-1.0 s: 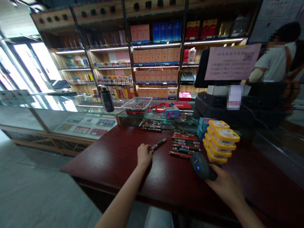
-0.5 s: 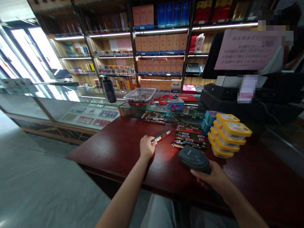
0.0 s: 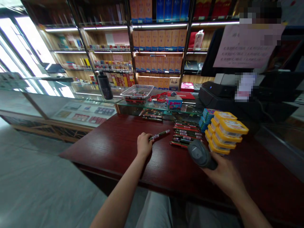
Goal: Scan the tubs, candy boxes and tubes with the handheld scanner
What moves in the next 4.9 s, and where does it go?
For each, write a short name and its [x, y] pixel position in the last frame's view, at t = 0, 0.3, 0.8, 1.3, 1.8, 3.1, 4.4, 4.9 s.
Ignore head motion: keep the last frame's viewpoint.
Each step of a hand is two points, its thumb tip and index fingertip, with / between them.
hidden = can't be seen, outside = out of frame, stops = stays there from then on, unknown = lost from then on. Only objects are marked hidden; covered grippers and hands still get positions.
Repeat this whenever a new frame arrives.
dark gray handheld barcode scanner: [201, 155] [208, 156] [213, 157] [212, 157] [211, 158] [211, 158] [209, 161] [203, 159]
green candy tube: [159, 136] [171, 142] [183, 143] [184, 144] stops
red candy tube: hidden hidden hidden hidden hidden hidden [153, 119] [159, 129]
left hand: [153, 140]/[153, 137] [161, 143]/[163, 139] [173, 145]/[170, 142] [174, 145]/[172, 140] [174, 146]/[174, 139] [176, 148]/[175, 140] [148, 116]/[149, 116] [153, 136]/[154, 134]
right hand: [201, 163]/[202, 157] [212, 162]/[215, 155] [215, 162]/[218, 155] [214, 162]/[218, 156] [214, 163]/[217, 156] [213, 163]/[217, 156] [215, 165]/[215, 158] [208, 165]/[208, 159]

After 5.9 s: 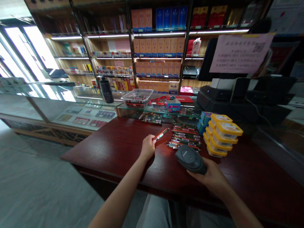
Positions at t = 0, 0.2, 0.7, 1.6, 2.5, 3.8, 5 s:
dark gray handheld barcode scanner: [190, 160] [190, 161] [197, 164] [207, 160] [207, 160] [207, 161] [185, 156]
red candy tube: [161, 135] [161, 134] [161, 135] [183, 132] [188, 124] [183, 125] [183, 125]
left hand: [154, 141]/[156, 139] [154, 141]/[156, 139] [154, 141]/[156, 138] [171, 135]/[173, 133] [178, 126]/[180, 124] [149, 130]/[150, 128] [153, 139]/[155, 135]
right hand: [187, 169]/[185, 159] [188, 171]/[185, 161] [194, 175]/[192, 167] [211, 165]/[213, 159] [213, 165]/[212, 158] [211, 167]/[213, 159] [187, 163]/[186, 157]

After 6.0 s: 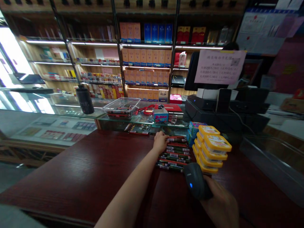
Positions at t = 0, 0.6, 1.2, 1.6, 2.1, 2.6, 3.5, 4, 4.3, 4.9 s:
dark gray handheld barcode scanner: [196, 181] [198, 182] [199, 183] [197, 182] [183, 189] [170, 185] [192, 186] [196, 184] [197, 183] [195, 181]
green candy tube: hidden hidden [142, 133] [143, 135] [144, 148] [144, 149] [160, 147] [176, 138] stops
left hand: [168, 141]/[170, 138] [166, 140]/[168, 137] [138, 134]/[140, 133] [142, 138]/[141, 139] [143, 151]/[146, 148] [143, 150]/[146, 149] [156, 150]/[158, 145] [168, 142]/[170, 136] [162, 139]/[161, 134] [161, 138]/[161, 134]
right hand: [203, 189]/[201, 178] [203, 189]/[202, 178] [203, 191]/[203, 179] [203, 189]/[202, 178] [184, 201]/[181, 188] [167, 200]/[165, 189] [202, 192]/[198, 181] [205, 190]/[201, 180] stops

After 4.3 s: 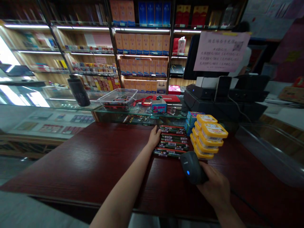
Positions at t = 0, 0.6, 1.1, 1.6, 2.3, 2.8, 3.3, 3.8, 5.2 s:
dark gray handheld barcode scanner: [192, 168] [190, 166] [189, 168] [187, 167] [170, 167] [181, 167] [184, 166] [186, 163] [183, 161]
green candy tube: [168, 153] [168, 153] [169, 155] [157, 144] [148, 140] [136, 135] [137, 131] [136, 127] [136, 127]
red candy tube: hidden hidden hidden [167, 153] [167, 153] [167, 153] [167, 153] [167, 153] [161, 140]
left hand: [159, 130]/[159, 125] [158, 128]/[159, 125] [159, 157]/[163, 153] [147, 150]/[150, 146] [142, 146]/[143, 144] [128, 138]/[130, 136] [134, 132]/[136, 132] [158, 148]/[159, 146] [154, 146]/[155, 146]
right hand: [199, 173]/[196, 165] [198, 173]/[195, 164] [196, 175]/[193, 165] [186, 178]/[185, 167] [168, 179]/[167, 166] [190, 173]/[184, 163] [193, 171]/[187, 162] [193, 169]/[191, 161] [184, 169]/[183, 162]

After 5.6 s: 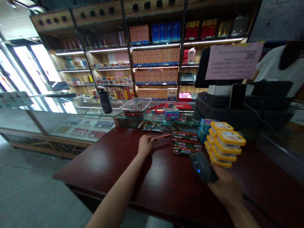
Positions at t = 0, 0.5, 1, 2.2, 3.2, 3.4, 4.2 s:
dark gray handheld barcode scanner: [202, 167] [204, 167] [207, 165] [201, 161] [198, 168] stops
red candy tube: [160, 137] [153, 133] stops
green candy tube: [183, 153] [183, 153] [189, 152] [174, 142] [156, 138] [155, 136] [155, 135]
left hand: [153, 140]/[154, 139] [153, 137]/[155, 135] [178, 156]/[181, 150] [166, 147]/[167, 145] [151, 140]/[154, 137] [155, 140]/[157, 137] [178, 152]/[180, 147]
right hand: [210, 175]/[207, 166] [210, 173]/[208, 165] [212, 171]/[212, 163] [199, 170]/[199, 161] [207, 174]/[203, 166] stops

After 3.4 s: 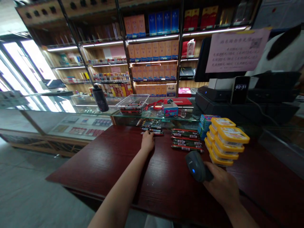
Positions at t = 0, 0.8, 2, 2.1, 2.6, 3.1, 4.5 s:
red candy tube: [186, 149] [188, 148] [173, 138] [173, 137] [154, 136] stops
green candy tube: hidden hidden hidden hidden [186, 146] [186, 146] [173, 140]
left hand: [153, 138]/[155, 135] [176, 150]/[178, 145] [167, 144]/[168, 142] [167, 144]/[167, 142] [147, 139]/[148, 136] [153, 139]/[156, 135] [165, 146]/[166, 143]
right hand: [206, 173]/[202, 165] [207, 173]/[203, 165] [198, 174]/[197, 166] [201, 173]/[200, 165] [208, 171]/[206, 163] [207, 170]/[206, 163] [197, 173]/[197, 167]

